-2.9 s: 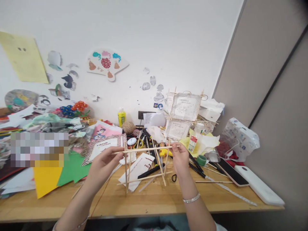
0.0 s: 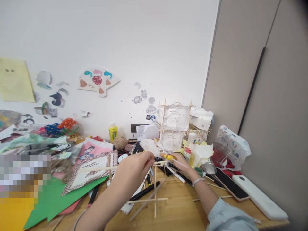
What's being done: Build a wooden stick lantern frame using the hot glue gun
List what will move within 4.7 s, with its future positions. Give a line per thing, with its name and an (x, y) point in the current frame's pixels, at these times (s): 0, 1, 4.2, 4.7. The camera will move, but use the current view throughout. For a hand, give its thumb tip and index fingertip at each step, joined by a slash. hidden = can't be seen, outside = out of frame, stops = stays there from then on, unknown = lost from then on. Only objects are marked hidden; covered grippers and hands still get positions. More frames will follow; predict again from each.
yellow hot glue gun: (168, 157) (190, 167) (186, 183) (184, 183)
left hand: (150, 159)/(151, 162) (151, 165)/(155, 156) (154, 169)/(160, 153) (151, 169)/(159, 153)
right hand: (171, 160)/(168, 158) (188, 170)/(188, 162) (181, 187)/(181, 176) (179, 184)/(179, 179)

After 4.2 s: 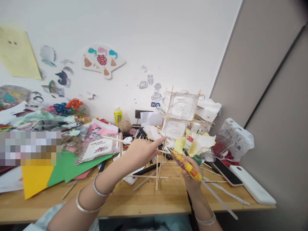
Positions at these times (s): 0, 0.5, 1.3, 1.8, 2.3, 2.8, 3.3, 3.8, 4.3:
yellow hot glue gun: (187, 166) (185, 165) (185, 165) (185, 165) (172, 157) (168, 163) stops
right hand: (182, 168)/(182, 160) (180, 165)/(179, 162) (181, 165)/(180, 163) (180, 165)/(180, 163) (174, 158)/(173, 152) (167, 158)/(162, 152) (160, 158)/(157, 160) (159, 158)/(157, 161) (169, 149)/(163, 146)

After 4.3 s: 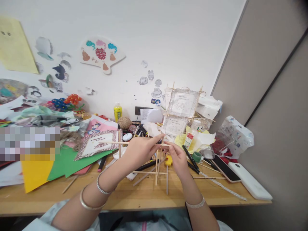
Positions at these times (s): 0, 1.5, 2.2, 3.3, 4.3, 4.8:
right hand: (169, 146)/(163, 142) (167, 145)/(161, 148) (167, 146)/(162, 149) (168, 144)/(163, 148) stops

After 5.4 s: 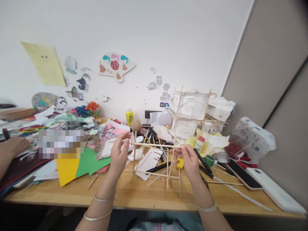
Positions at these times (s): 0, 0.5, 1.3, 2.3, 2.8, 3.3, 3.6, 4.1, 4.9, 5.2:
yellow hot glue gun: (180, 163) (180, 163) (180, 163) (180, 163) (180, 163) (180, 163) (180, 163) (183, 162) (186, 157) (188, 164)
left hand: (129, 140)/(130, 134) (131, 141)/(135, 140) (132, 140)/(135, 142) stops
right hand: (182, 147)/(178, 150) (181, 148)/(176, 150) (181, 147)/(175, 151) (180, 147)/(175, 152) (179, 147)/(175, 153) (180, 147)/(176, 154) (183, 151)/(178, 153) (195, 172)/(188, 160) (191, 163)/(188, 158) (198, 164)/(191, 161)

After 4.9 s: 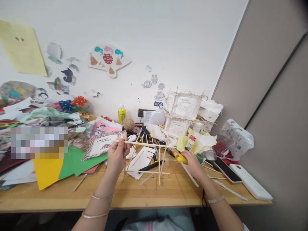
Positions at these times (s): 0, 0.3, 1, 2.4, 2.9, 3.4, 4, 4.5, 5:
yellow hot glue gun: (179, 156) (180, 162) (181, 166) (180, 153) (180, 153) (175, 152) (176, 154) (178, 155) (172, 152)
right hand: (182, 161)/(180, 157) (189, 162)/(182, 159) (190, 165)/(177, 157) (197, 112)/(193, 111) (208, 97)/(204, 95) (178, 162)/(177, 161) (178, 153)/(178, 154) (180, 154)/(182, 157) (172, 156)/(178, 156)

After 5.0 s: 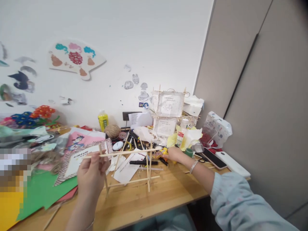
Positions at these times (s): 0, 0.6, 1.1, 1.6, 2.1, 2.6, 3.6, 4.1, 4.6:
yellow hot glue gun: (162, 154) (165, 135) (163, 126) (133, 153) (120, 156) (119, 157) (118, 158) (115, 159) (119, 159)
wooden stick lantern frame: (130, 166) (126, 169) (126, 167) (129, 169) (125, 171) stops
thin wooden stick: (123, 153) (123, 154) (120, 154) (121, 157) (119, 160) stops
left hand: (99, 153)/(103, 153) (97, 155)/(103, 156) (94, 158)/(100, 158) (102, 160)/(104, 162) (103, 162)/(110, 163) stops
right hand: (164, 157)/(169, 156) (167, 139)/(170, 140) (170, 129)/(175, 131) (143, 154)/(149, 154) (140, 152)/(148, 153) unknown

